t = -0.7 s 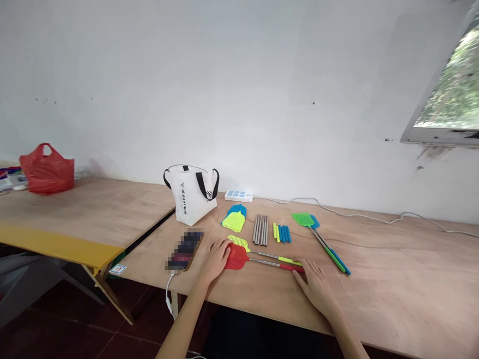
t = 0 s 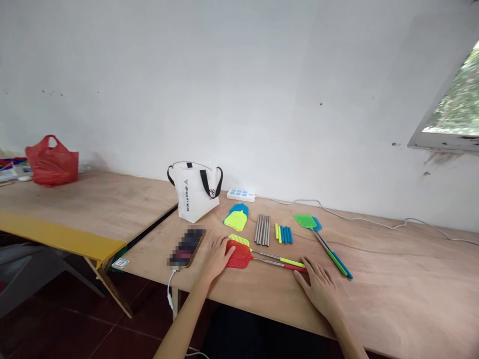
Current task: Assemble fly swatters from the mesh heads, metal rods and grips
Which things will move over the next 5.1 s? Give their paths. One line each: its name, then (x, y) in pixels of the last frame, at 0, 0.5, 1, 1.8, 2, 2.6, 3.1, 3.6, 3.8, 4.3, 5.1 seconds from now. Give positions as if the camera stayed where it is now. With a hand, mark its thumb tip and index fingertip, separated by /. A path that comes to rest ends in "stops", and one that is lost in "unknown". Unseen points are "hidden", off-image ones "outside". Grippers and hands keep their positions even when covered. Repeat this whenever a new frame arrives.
red fly swatter: (264, 261) (265, 263) (265, 263) (265, 263) (266, 263) (264, 265) (298, 247) (311, 237) stops
yellow fly swatter: (264, 254) (264, 254) (264, 254) (269, 257) (270, 260) (270, 266) (301, 247) (315, 236) stops
right hand: (298, 272)/(301, 259) (298, 273)/(302, 257) (297, 272)/(302, 256) (297, 272)/(297, 261) (296, 272)/(295, 265) (293, 276)/(288, 272) (318, 265)/(314, 261) (322, 250)/(324, 248) (323, 250)/(326, 248) (321, 251)/(320, 249) (322, 251)/(322, 245)

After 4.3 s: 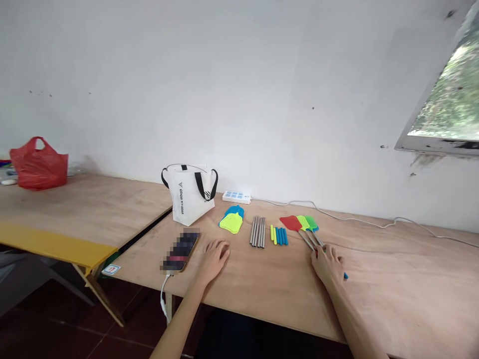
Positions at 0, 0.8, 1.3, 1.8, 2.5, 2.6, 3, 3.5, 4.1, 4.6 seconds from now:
red fly swatter: (304, 238) (307, 238) (322, 240) (326, 241) (330, 247) stops
yellow fly swatter: (311, 237) (311, 237) (325, 240) (334, 241) (339, 248) stops
green fly swatter: (315, 237) (314, 237) (326, 240) (335, 241) (343, 253) stops
blue fly swatter: (319, 238) (317, 238) (328, 241) (337, 242) (346, 252) stops
yellow grip: (272, 233) (272, 233) (272, 233) (272, 233) (272, 233) (272, 233) (272, 233) (272, 242) (280, 262) (280, 261)
yellow grip: (275, 236) (275, 236) (275, 236) (275, 236) (275, 236) (275, 236) (275, 236) (275, 242) (283, 261) (284, 260)
left hand: (228, 251)/(229, 247) (228, 251)/(230, 247) (227, 251)/(229, 247) (228, 252)/(230, 247) (228, 251)/(230, 247) (228, 251)/(230, 247) (237, 243)/(230, 232) (239, 226)/(227, 215) (238, 227)/(226, 215) (237, 230)/(225, 214)
right hand: (315, 252)/(314, 250) (317, 252)/(316, 246) (330, 254)/(328, 252) (340, 254)/(340, 248) (313, 254)/(306, 246) (306, 255)/(297, 247) (280, 248)/(273, 238) (275, 264)/(267, 256) (284, 289)/(275, 279) (284, 290)/(275, 281)

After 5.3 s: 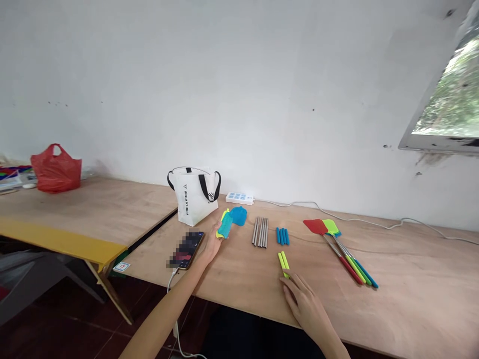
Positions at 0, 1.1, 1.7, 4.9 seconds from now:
yellow mesh head: (223, 220) (232, 214) (225, 253) (217, 252)
yellow mesh head: (222, 224) (231, 216) (222, 257) (216, 255)
blue mesh head: (226, 226) (238, 223) (233, 220) (233, 220)
yellow grip: (281, 261) (281, 261) (292, 264) (304, 267)
yellow grip: (285, 260) (285, 260) (296, 264) (309, 269)
left hand: (219, 221)/(225, 222) (239, 219)/(222, 210) (223, 268)/(228, 244) unknown
right hand: (286, 289)/(278, 281) (287, 288)/(279, 282) (303, 277)/(295, 268) unknown

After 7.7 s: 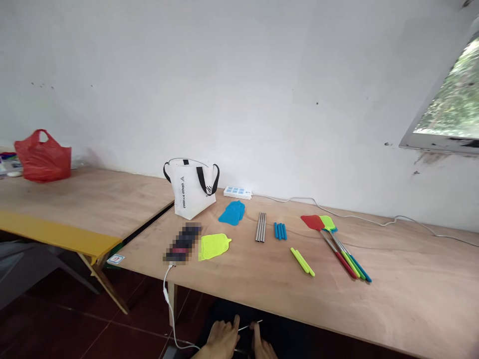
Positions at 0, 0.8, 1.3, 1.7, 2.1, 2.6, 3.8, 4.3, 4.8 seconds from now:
yellow grip: (300, 260) (300, 260) (300, 260) (300, 260) (300, 260) (299, 260) (286, 265) (275, 267) (280, 266)
metal rod: (242, 351) (252, 300) (260, 259) (262, 259) (264, 258) (267, 261) (261, 260) (259, 263) (257, 262)
metal rod: (250, 325) (257, 283) (261, 255) (263, 255) (267, 254) (268, 255) (265, 258) stops

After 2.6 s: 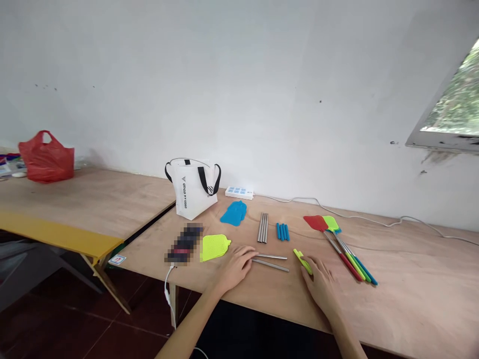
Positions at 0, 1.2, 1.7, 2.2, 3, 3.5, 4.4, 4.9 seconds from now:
yellow grip: (302, 261) (289, 267) (278, 269) (284, 270) (283, 281) stops
yellow grip: (306, 260) (306, 260) (306, 260) (307, 263) (294, 263) (295, 264) (297, 263) (282, 263)
metal rod: (270, 265) (264, 264) (262, 267) (260, 266) (257, 273) stops
left hand: (250, 259)/(261, 255) (253, 259)/(254, 262) (258, 265)/(258, 266) (257, 264)/(254, 260) (253, 257)/(258, 257) (254, 259)/(259, 260) stops
right hand: (304, 266)/(299, 257) (299, 269)/(294, 267) (286, 270)/(282, 269) (310, 265)/(308, 261) (303, 267)/(298, 265) (305, 266)/(299, 266) (307, 263)/(304, 268) (287, 269)/(283, 263)

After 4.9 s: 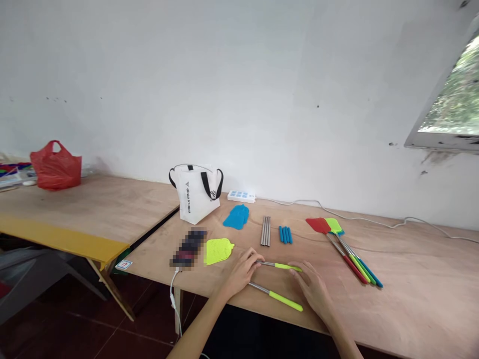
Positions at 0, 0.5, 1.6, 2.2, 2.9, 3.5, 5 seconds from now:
yellow mesh head: (219, 250) (219, 250) (219, 250) (219, 250) (215, 247) (229, 250) (235, 243)
yellow grip: (286, 301) (282, 286) (291, 267) (289, 266) (289, 268) (285, 275) (289, 273)
metal rod: (258, 287) (259, 280) (263, 260) (266, 261) (260, 261) (259, 264) (267, 256)
metal rod: (266, 263) (262, 262) (262, 257) (264, 257) (259, 257) stops
left hand: (259, 263)/(265, 263) (256, 260)/(259, 260) (246, 260)/(257, 254) (246, 262)/(259, 258) (233, 248)/(243, 242) (229, 261)/(227, 241) (236, 235)/(232, 233)
right hand: (291, 272)/(286, 267) (282, 284)/(285, 288) (299, 271)/(297, 270) (300, 273)/(291, 266) (300, 273)/(293, 265) (284, 277)/(281, 274) (287, 272)/(285, 275)

